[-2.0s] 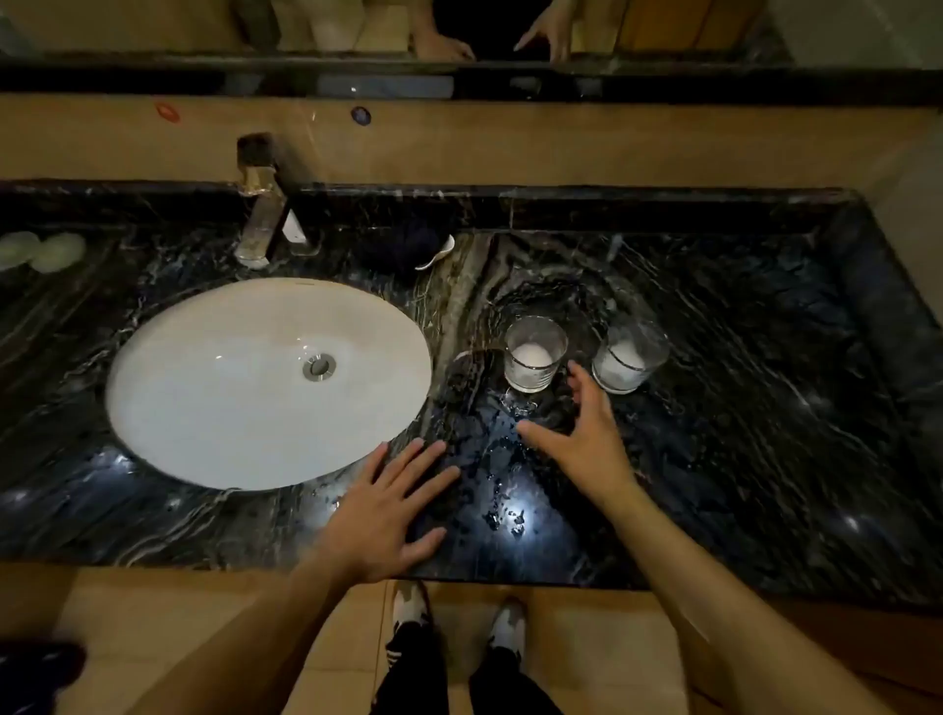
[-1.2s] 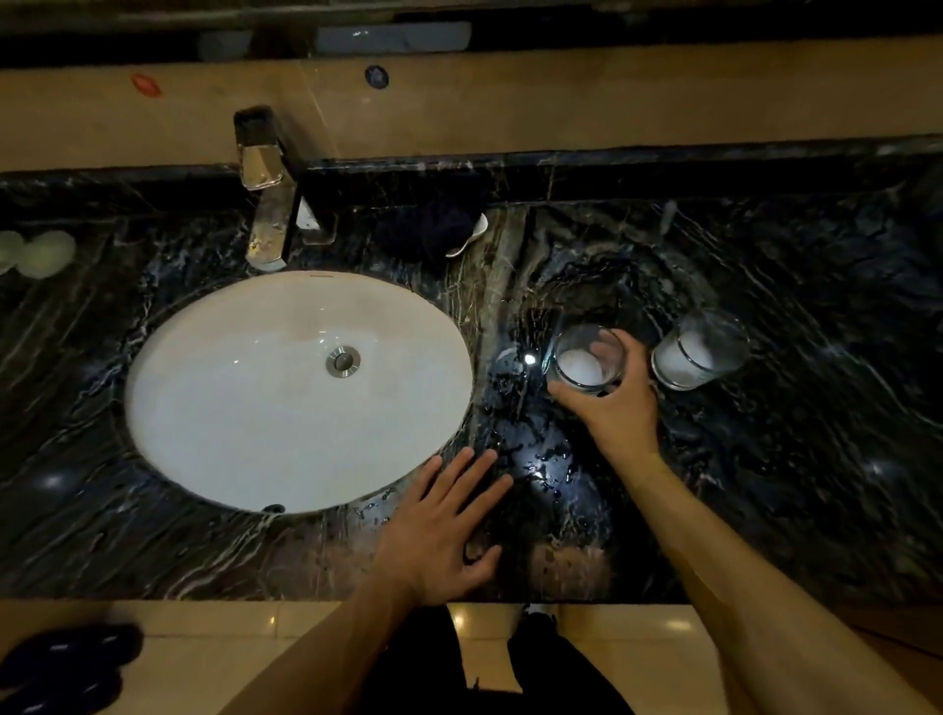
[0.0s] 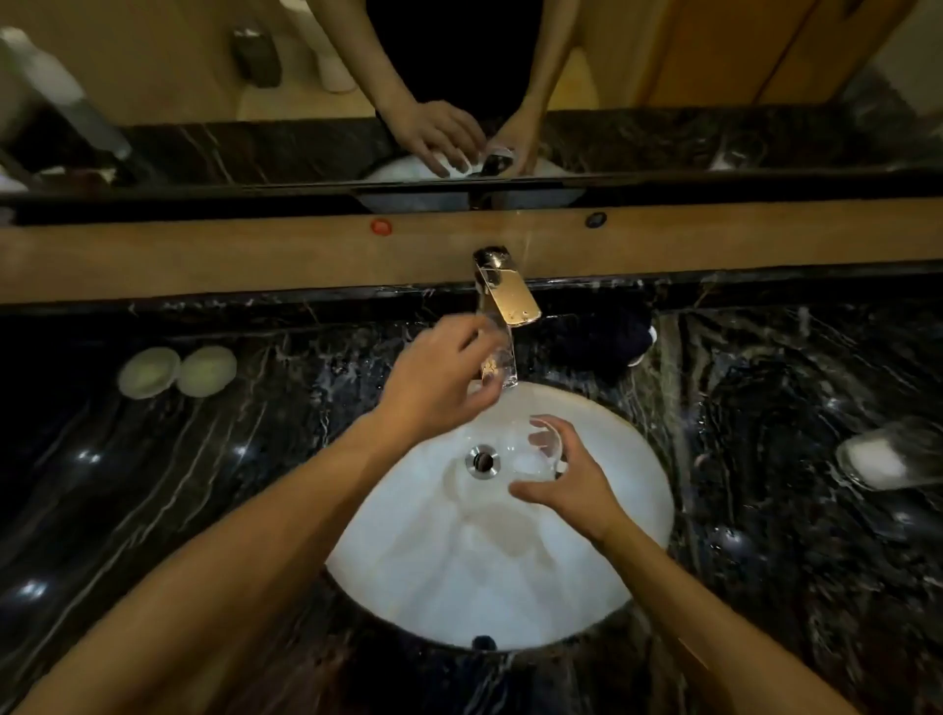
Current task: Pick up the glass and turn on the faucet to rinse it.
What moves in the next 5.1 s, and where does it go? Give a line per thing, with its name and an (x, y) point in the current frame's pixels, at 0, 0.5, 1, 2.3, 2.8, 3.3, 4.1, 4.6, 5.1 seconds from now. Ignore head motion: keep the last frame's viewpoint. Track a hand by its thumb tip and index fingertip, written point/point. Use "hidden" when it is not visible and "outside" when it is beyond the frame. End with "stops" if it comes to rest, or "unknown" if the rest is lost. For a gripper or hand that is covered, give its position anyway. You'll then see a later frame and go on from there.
clear drinking glass: (530, 451) (505, 415) (503, 413) (508, 425) (480, 420) (526, 466) (499, 455) (497, 417) (487, 418)
left hand: (496, 374)/(500, 338) (514, 317)/(515, 289) (511, 304)/(520, 266) (292, 505)/(246, 475) stops
right hand: (508, 488)/(530, 419) (486, 447)/(509, 387) (485, 446)/(507, 384) (492, 447)/(512, 392) (468, 450)/(496, 391) (504, 465)/(520, 447) (485, 478)/(498, 427) (486, 446)/(506, 389) (467, 453)/(483, 395)

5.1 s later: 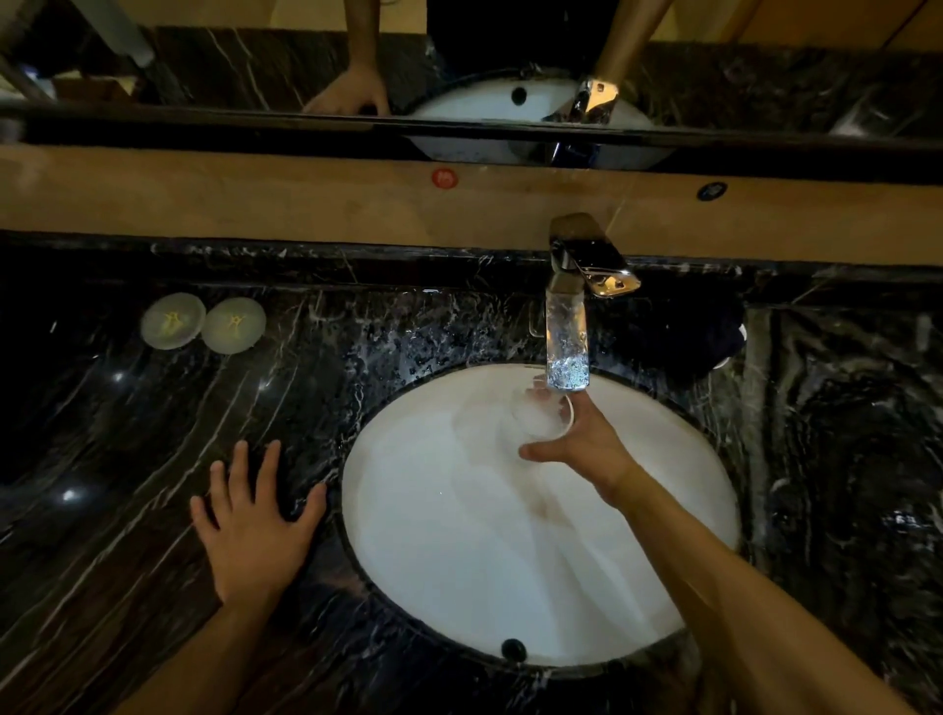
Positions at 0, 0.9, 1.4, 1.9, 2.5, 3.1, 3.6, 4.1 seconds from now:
clear drinking glass: (544, 416) (550, 434) (549, 396) (550, 424) (568, 415) (552, 415) (547, 414) (548, 433)
right hand: (517, 451)/(537, 385) (539, 464)/(546, 397) (528, 424)/(564, 368) (534, 459)/(543, 388) (538, 438)/(569, 371) (523, 437)/(554, 379) (519, 445)/(552, 385) (524, 448)/(548, 397)

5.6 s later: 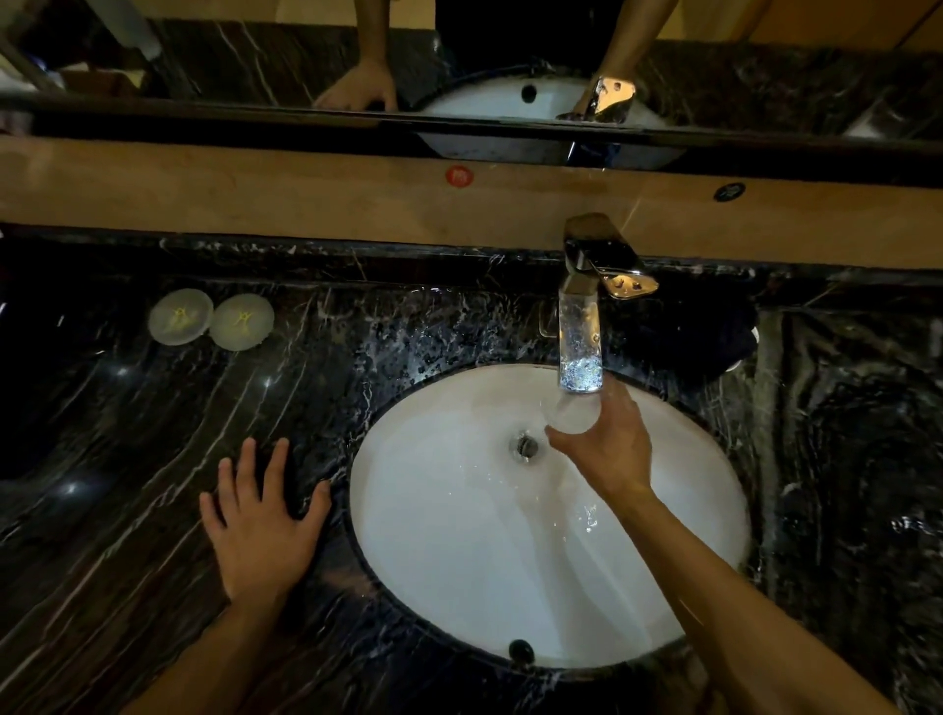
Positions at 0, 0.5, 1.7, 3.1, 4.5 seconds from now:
clear drinking glass: (572, 407) (535, 408) (546, 405) (554, 538) (869, 484)
left hand: (321, 486)/(280, 446) (321, 487)/(280, 447) (322, 485)/(280, 446) (319, 485)/(277, 444) (385, 576)/(327, 537)
right hand: (541, 428)/(585, 373) (521, 440)/(542, 381) (519, 424)/(557, 383) (549, 499)/(539, 524) (830, 485)/(915, 457)

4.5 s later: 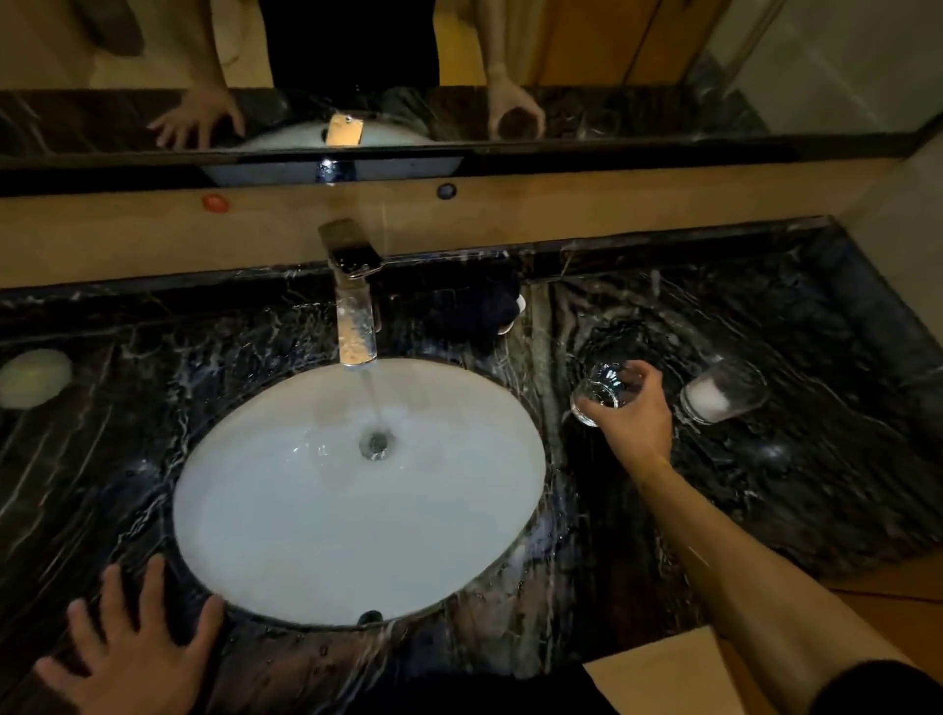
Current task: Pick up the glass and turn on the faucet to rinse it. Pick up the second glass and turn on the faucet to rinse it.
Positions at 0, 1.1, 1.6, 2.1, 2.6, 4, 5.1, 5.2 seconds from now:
clear drinking glass: (721, 392) (721, 392) (721, 392) (703, 387) (691, 433) (388, 402) (389, 415) (383, 419)
chrome faucet lever: (352, 251) (356, 260) (364, 267) (364, 267) (364, 267) (360, 268) (359, 257) (359, 257)
left hand: (221, 588)/(155, 569) (394, 328)/(378, 257) (590, 569)/(588, 513) (617, 607)/(597, 529) (620, 605)/(604, 523) (363, 307)/(373, 262) (182, 454)/(128, 432) (187, 478)/(127, 448)
right hand: (573, 399)/(625, 364) (588, 475)/(614, 448) (657, 538)/(662, 498) (704, 417)/(752, 371) (694, 460)/(721, 414) (360, 440)/(382, 378) (359, 435)/(377, 381) (356, 441)/(371, 382)

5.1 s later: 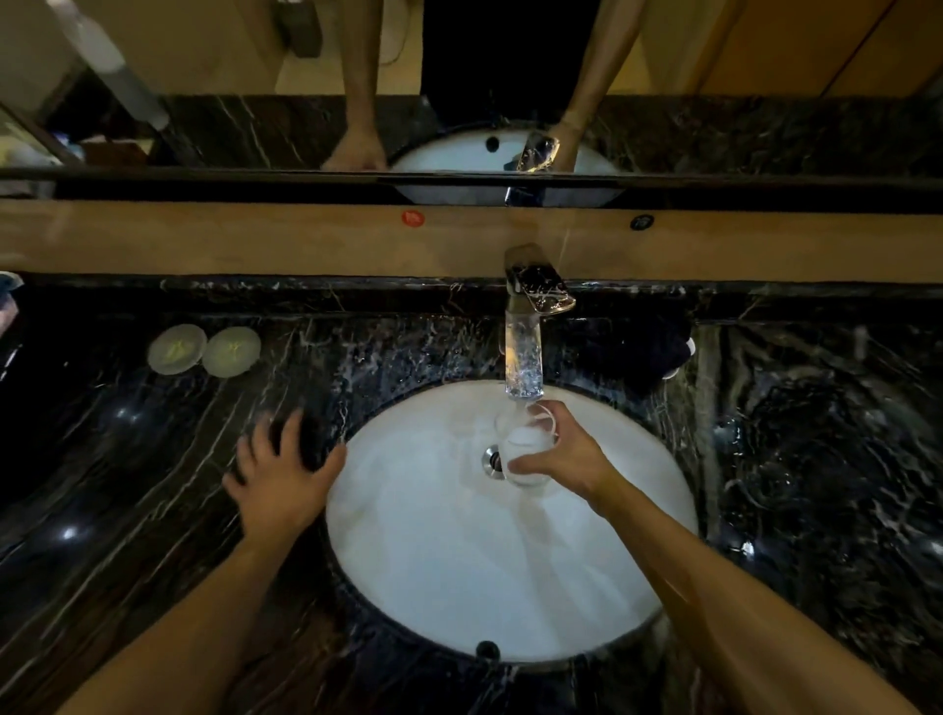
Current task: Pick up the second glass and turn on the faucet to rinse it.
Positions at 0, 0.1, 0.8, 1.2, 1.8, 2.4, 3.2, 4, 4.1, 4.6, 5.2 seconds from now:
clear drinking glass: (526, 441) (518, 443) (523, 438) (497, 424) (529, 461) (536, 504) (522, 426) (500, 408) (511, 403) (522, 441) (525, 409)
left hand: (343, 447)/(299, 415) (344, 469)/(295, 429) (320, 464)/(294, 431) stops
right hand: (506, 464)/(526, 409) (503, 470)/(520, 408) (502, 453)/(522, 407) (475, 453)/(507, 398) (509, 466)/(527, 437) (520, 466)/(516, 497) (506, 449)/(527, 395) (481, 434)/(508, 386) (492, 427)/(521, 382) (513, 463)/(515, 409) (498, 428)/(536, 375)

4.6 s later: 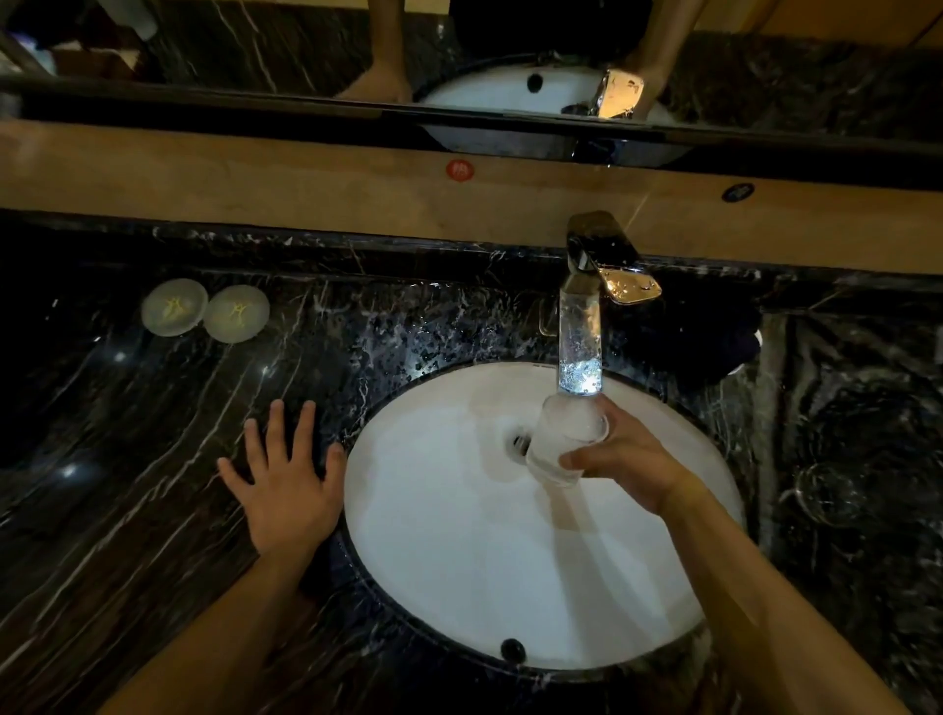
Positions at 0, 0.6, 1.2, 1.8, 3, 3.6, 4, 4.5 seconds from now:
clear drinking glass: (566, 438) (569, 401) (534, 436) (554, 477) (569, 440) (557, 395) (571, 433) (538, 402)
right hand: (558, 464)/(558, 400) (539, 421)/(584, 364) (528, 444)/(519, 416) (554, 439)/(524, 465) (553, 454)/(563, 402) (531, 417)/(567, 368) (553, 451)/(567, 390) (513, 430)/(540, 381)

